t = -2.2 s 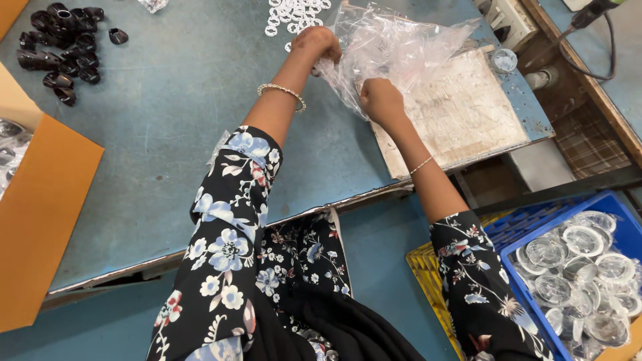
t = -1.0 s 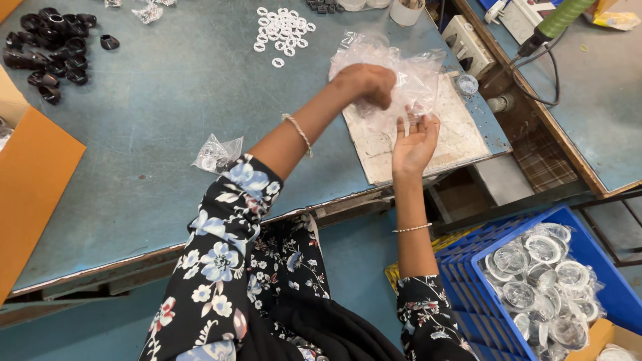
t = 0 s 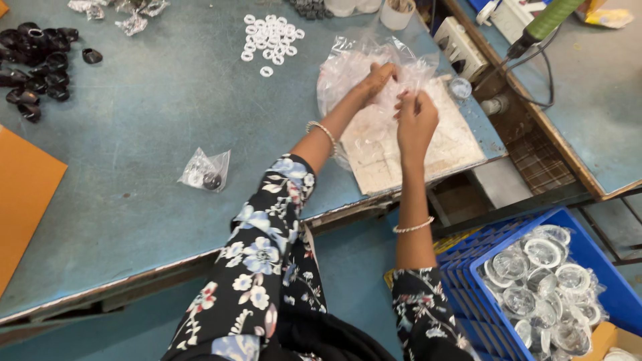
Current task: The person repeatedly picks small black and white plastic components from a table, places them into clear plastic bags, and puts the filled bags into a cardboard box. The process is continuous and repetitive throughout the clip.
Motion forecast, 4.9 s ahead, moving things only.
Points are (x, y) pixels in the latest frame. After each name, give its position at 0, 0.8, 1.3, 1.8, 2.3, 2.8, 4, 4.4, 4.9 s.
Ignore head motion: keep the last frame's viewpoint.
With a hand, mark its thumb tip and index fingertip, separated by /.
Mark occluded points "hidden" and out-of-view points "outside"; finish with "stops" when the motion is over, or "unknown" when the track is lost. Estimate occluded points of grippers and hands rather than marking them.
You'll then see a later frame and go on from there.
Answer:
large clear plastic bag: (396, 88) (413, 77) (395, 89) (365, 113) stops
small clear zip bag: (206, 170) (206, 170) (206, 170) (206, 170) (220, 172) (183, 191) (158, 175) (180, 175) (167, 184)
black plastic knob: (212, 182) (212, 182) (212, 182) (212, 182) (226, 180) (189, 204) hidden hidden hidden
left hand: (401, 95)/(391, 87) (413, 95)/(411, 76) (372, 119)/(374, 108) (305, 182)/(302, 150) (161, 222)/(151, 206) (145, 218)/(155, 206) (151, 209)/(153, 201) (162, 218)/(165, 214) (153, 226)/(152, 226)
right hand: (411, 91)/(400, 98) (403, 108)/(392, 115) (379, 144)/(387, 121) (359, 166)/(371, 152) (208, 178)/(221, 175) (162, 234)/(163, 231) (142, 222)/(128, 217) (144, 219)/(147, 222) (145, 219)/(146, 221)

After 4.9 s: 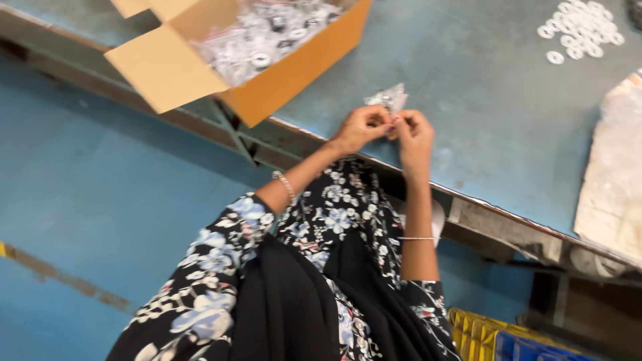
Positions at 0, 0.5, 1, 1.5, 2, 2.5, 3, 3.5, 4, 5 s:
small clear zip bag: (388, 102) (385, 109) (371, 100) (382, 100) (381, 103) (391, 89) stops
left hand: (389, 126)/(387, 125) (388, 116)/(387, 120) (387, 102)/(384, 102) (384, 100)/(396, 94) (384, 104)/(392, 103) (442, 108)/(453, 95) (609, 158)/(615, 125) (609, 148)/(626, 140) (605, 156)/(617, 159) (592, 173)/(593, 174)
right hand: (398, 117)/(395, 119) (415, 128)/(412, 130) (412, 120)/(410, 128) (425, 105)/(427, 105) (627, 110)/outside (619, 171)/(622, 172) outside/(641, 194) (596, 157)/outside outside (621, 163)/outside

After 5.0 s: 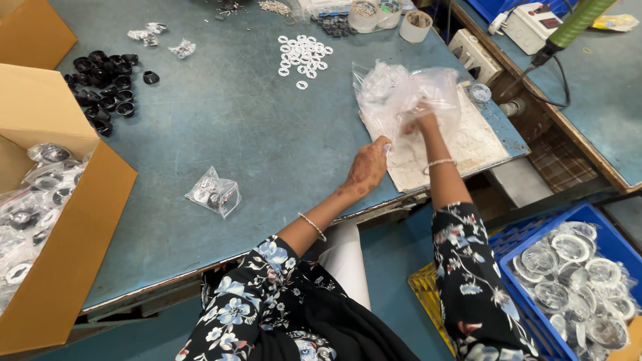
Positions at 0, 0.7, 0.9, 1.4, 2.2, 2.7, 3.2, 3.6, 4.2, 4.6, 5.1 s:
large clear plastic bag: (419, 105) (422, 107) (427, 108) (429, 105) (415, 121) (410, 115) stops
large clear bag of empty zip pouches: (379, 88) (379, 88) (379, 88) (378, 88) (384, 81) (384, 102) (384, 102) (384, 102) (391, 89) (391, 92) (378, 100)
left hand: (386, 146)/(388, 145) (395, 172)/(393, 167) (394, 173)/(392, 170) (387, 173)/(388, 170) (392, 166)/(395, 160) (363, 177)/(354, 164) (261, 247)/(253, 237) (388, 184)/(365, 149) (381, 160)/(385, 146) (379, 157)/(375, 140) (233, 226)/(208, 215)
right hand: (401, 110)/(430, 89) (409, 125)/(434, 96) (416, 149)/(429, 124) (374, 91)/(372, 54) (420, 117)/(422, 86) (412, 133)/(412, 124) (413, 165)/(418, 153) (402, 155)/(420, 135) (362, 107)/(366, 106) (374, 135)/(376, 134) (299, 219)/(299, 200)

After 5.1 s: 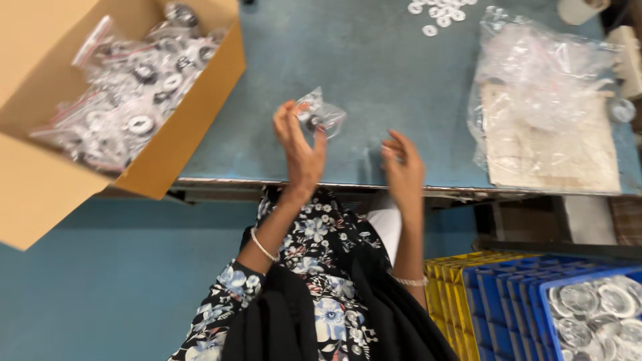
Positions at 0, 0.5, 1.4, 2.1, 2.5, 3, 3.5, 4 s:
small clear zip bag: (321, 113) (313, 102) (330, 63) (318, 42) (291, 75) (250, 126) (195, 194) hidden
small clear zip bag: hidden hidden hidden hidden hidden hidden (236, 130) (313, 138)
black plastic knob: (315, 122) (312, 109) (323, 93) (320, 98) stops
tiny packet of metal parts: hidden hidden hidden (362, 98) (354, 110) (340, 116) stops
left hand: (327, 127)/(308, 105) (292, 93)/(289, 91) (325, 40)/(320, 37) outside/(288, 2) unknown
right hand: (387, 149)/(394, 131) (338, 107)/(343, 106) (339, 106)/(344, 96) (361, 105)/(374, 98) (357, 115)/(370, 102) (350, 114)/(363, 101) (286, 162)/(285, 142) (312, 143)/(312, 143)

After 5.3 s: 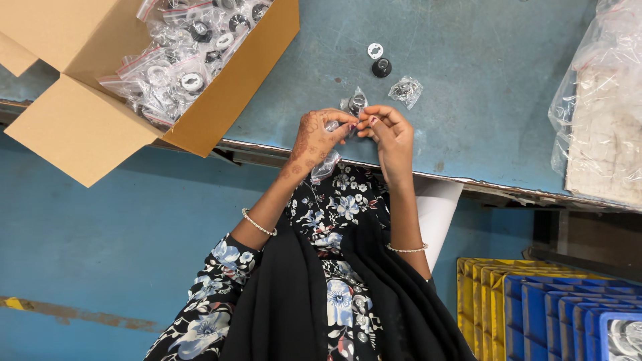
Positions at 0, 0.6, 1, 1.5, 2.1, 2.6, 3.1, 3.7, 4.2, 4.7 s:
small clear zip bag: (325, 163) (328, 168) (329, 165) (335, 168) hidden hidden (337, 148) (334, 151) (337, 144) (334, 134)
small clear zip bag: (355, 108) (355, 110) (356, 113) (360, 110) (380, 120) (382, 124) (371, 105) (385, 114) (389, 97) (389, 88)
white slotted plastic disc: hidden hidden hidden hidden hidden hidden (381, 104) (387, 109) (391, 94) (389, 81)
left hand: (352, 126)/(356, 122) (360, 126)/(356, 121) (357, 125)/(357, 123) (363, 125)/(357, 120) (380, 138)/(372, 132) (376, 126)/(370, 110) (357, 101)/(360, 92) (372, 119)/(371, 116) (374, 113)/(372, 104) (361, 98)/(356, 96)
right hand: (373, 119)/(367, 110) (363, 123)/(362, 118) (369, 122)/(361, 120) (369, 122)/(365, 123) (382, 128)/(382, 131) (392, 126)/(393, 130) (391, 108)/(386, 106) (404, 104)/(404, 108) (409, 83)/(409, 89) (423, 74)/(424, 83)

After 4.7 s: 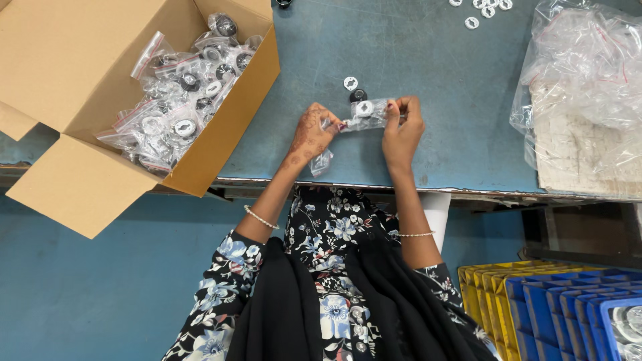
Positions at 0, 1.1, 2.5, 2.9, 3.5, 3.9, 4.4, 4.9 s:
small clear zip bag: (321, 161) (276, 105) (312, 187) (318, 202) (319, 168) (320, 143) (320, 110) (311, 103)
small clear zip bag: (365, 114) (267, 86) (305, 145) hidden hidden hidden hidden hidden
small clear zip bag: hidden hidden (338, 148) (334, 149) (343, 156) (339, 146) (366, 105) (346, 67)
left hand: (341, 126)/(336, 125) (233, 42)/(257, 61) (339, 149)/(339, 149) (347, 164)/(347, 164) (345, 170)/(340, 163) (342, 140)/(328, 127) (332, 108)/(342, 96) (319, 99)/(322, 93)
right hand: (393, 99)/(395, 107) (297, 157)/(286, 132) (350, 157)/(350, 141) (356, 156)/(350, 157) (355, 156)/(355, 164) (358, 154)/(358, 163) (395, 111)/(383, 109) (358, 45)/(361, 49)

